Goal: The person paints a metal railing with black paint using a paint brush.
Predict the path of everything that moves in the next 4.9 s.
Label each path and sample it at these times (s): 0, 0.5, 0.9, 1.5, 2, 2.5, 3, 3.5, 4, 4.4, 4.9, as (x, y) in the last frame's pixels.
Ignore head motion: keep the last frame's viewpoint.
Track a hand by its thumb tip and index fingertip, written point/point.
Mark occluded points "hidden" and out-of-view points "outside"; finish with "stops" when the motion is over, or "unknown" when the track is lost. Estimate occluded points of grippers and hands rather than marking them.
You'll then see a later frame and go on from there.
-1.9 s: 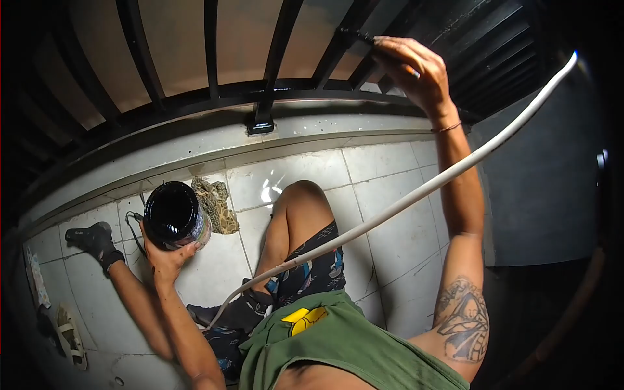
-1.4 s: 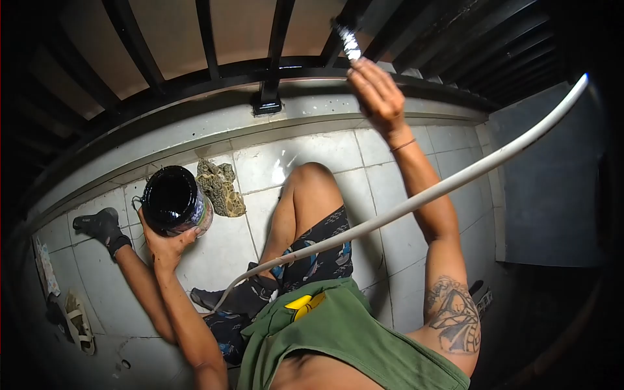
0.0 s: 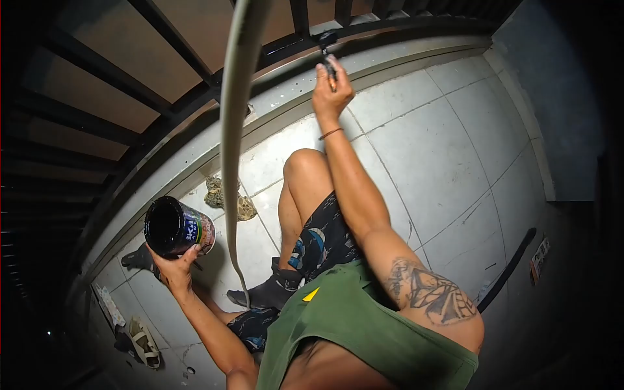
open can of black paint: (179, 228) (176, 230) (174, 233) (169, 249) (179, 243) (186, 251) (186, 238) (188, 237) (187, 239) stops
paint brush with orange-tipped handle: (328, 58) (320, 58) (302, 66) (325, 61) (273, 105) (256, 90) (256, 86) (266, 87) (282, 84) (264, 99) (262, 104)
left hand: (198, 244)/(159, 223) (196, 247)/(157, 227) (194, 250)/(152, 229) (192, 263)/(150, 247) (205, 256)/(165, 242) (207, 264)/(167, 248) (199, 252)/(170, 236) (201, 251)/(169, 236) (201, 254)/(175, 242) stops
right hand: (321, 66)/(329, 58) (313, 67)/(323, 60) (305, 73)/(308, 63) (324, 72)/(327, 64) (291, 100)/(292, 102) (268, 81)/(268, 85) (258, 75)/(260, 78) (263, 90)/(264, 83) (285, 83)/(285, 83) (265, 89)/(272, 89) (267, 90)/(270, 92)

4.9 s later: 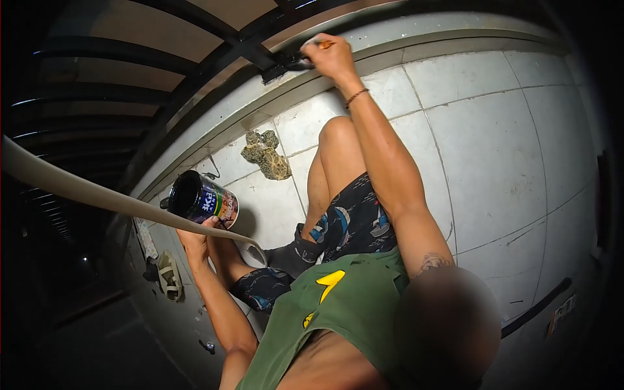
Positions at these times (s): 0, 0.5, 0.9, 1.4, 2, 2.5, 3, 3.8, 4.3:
open can of black paint: (203, 201) (193, 208) (185, 218) (185, 218) (184, 217) (191, 213) (191, 213) (173, 238) (199, 277)
paint brush with orange-tipped handle: (298, 61) (288, 37) (283, 29) (284, 30) (286, 37) (309, 34) (308, 60) (160, 330) (187, 292)
left hand: (215, 218)/(193, 204) (205, 226)/(175, 208) (196, 236)/(165, 220) (196, 239)/(165, 223) (196, 237)/(167, 221) (201, 232)/(171, 213) (205, 227)/(172, 207) (205, 256)/(157, 243) (227, 284)/(176, 276)
right hand: (303, 46)/(309, 49) (273, 13)/(280, 9) (283, 9)/(289, 2) (288, 17)/(293, 8) (285, 26)/(289, 22) (324, 19)/(321, 28) (315, 45)/(325, 53) (180, 377)/(166, 362) (191, 297)/(185, 291)

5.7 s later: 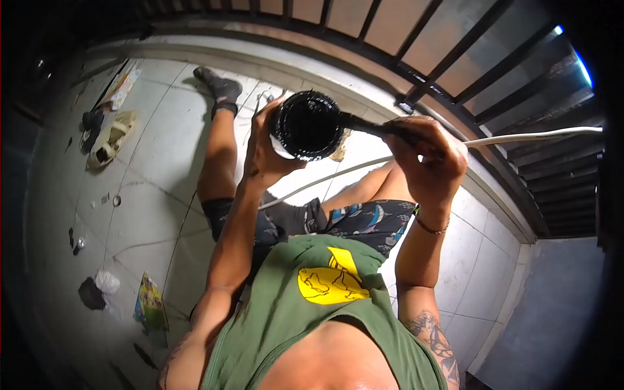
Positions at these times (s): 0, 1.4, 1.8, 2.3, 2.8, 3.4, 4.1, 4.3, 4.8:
open can of black paint: (306, 127) (358, 104) (354, 107) (341, 108) (338, 113) (311, 97) (326, 76) (319, 69) (303, 34)
paint brush with orange-tipped handle: (380, 129) (405, 105) (390, 100) (401, 115) (387, 89) (377, 91) (400, 72) (390, 62) (380, 37)
left hand: (306, 163)/(276, 104) (346, 146)/(343, 72) (341, 150)/(338, 73) (332, 144)/(320, 76) (328, 144)/(324, 83) (311, 135)/(286, 74) (337, 119)/(300, 55) (331, 109)/(287, 53) (319, 73)/(277, 27)
right hand: (379, 139)/(391, 127) (404, 132)/(405, 116) (398, 130)/(400, 108) (386, 117)/(394, 111) (384, 71)/(382, 85) (398, 74)/(395, 81) (421, 68)/(417, 66) (410, 64)/(409, 62) (404, 45)/(400, 39)

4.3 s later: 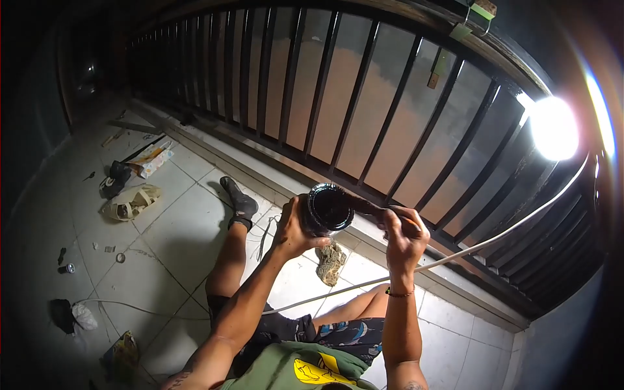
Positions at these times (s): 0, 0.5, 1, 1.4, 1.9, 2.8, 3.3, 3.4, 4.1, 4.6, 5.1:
open can of black paint: (327, 211) (319, 181) (371, 301) (426, 310) (431, 243) (424, 222) (449, 206) (454, 202) (447, 203) (444, 206) (442, 206)
paint brush with orange-tipped handle: (374, 211) (369, 193) (440, 309) (459, 319) (466, 252) (464, 234) (485, 210) (498, 197) (491, 212) (463, 241) (471, 231)
left hand: (331, 242)/(305, 194) (326, 214)/(301, 172) (355, 333)/(363, 271) (417, 332)/(416, 289) (427, 267)/(424, 234) (422, 246)/(419, 210) (446, 231)/(446, 199) (451, 227)/(451, 195) (443, 228)/(443, 193) (440, 229)/(442, 195) (437, 229)/(439, 195)
right hand: (388, 211)/(388, 209) (384, 199)/(383, 194) (451, 318)/(455, 307) (477, 328)/(475, 322) (472, 260)/(473, 256) (472, 241)/(469, 238) (491, 231)/(488, 226) (501, 221)/(498, 216) (499, 214)/(494, 216) (469, 243)/(466, 243) (479, 237)/(475, 238)

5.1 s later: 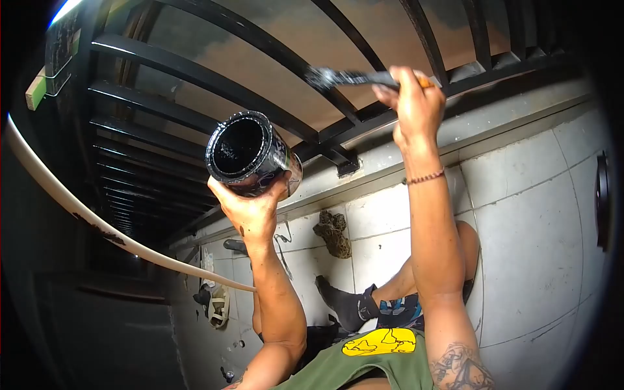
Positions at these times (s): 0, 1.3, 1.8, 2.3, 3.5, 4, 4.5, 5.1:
open can of black paint: (252, 156) (247, 160) (238, 161) (238, 162) (247, 162) (248, 163) (246, 164) (243, 164)
paint brush with orange-tipped handle: (369, 79) (340, 86) (238, 30) (269, 7) outside outside outside outside
left hand: (287, 176)/(228, 159) (281, 179)/(224, 161) (275, 180)/(216, 164) (271, 178)/(220, 163) (279, 178)/(228, 165) (280, 180)/(230, 166) (277, 182)/(228, 166) (273, 181)/(226, 167)
right hand: (395, 67)/(392, 75) (355, 85)/(363, 83) (257, 36)/(254, 17) (290, 16)/outside outside outside outside outside

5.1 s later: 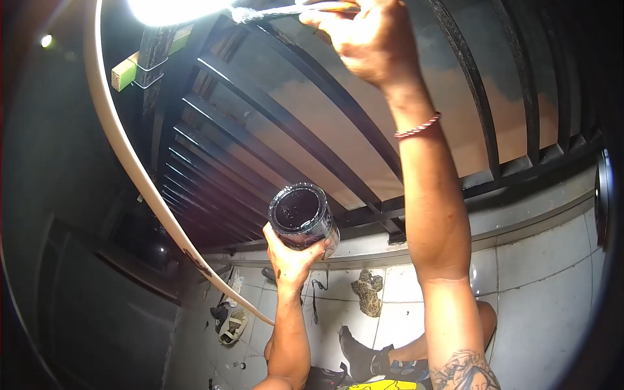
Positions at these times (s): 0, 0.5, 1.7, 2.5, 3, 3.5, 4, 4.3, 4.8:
open can of black paint: (302, 217) (304, 219) (308, 219) (312, 218) (315, 220) stops
paint brush with orange-tipped handle: (293, 11) (336, 17) (345, 50) (326, 43) (412, 148) (395, 101) (442, 217) (462, 199) (435, 179)
right hand: (314, 6)/outside (360, 12)/(355, 8) (369, 52)/(361, 39) (339, 17)/(322, 15) (445, 160)/(435, 148) (429, 125)/(418, 112) (456, 234)/(456, 223) (468, 199)/(475, 197) (433, 160)/(446, 181)

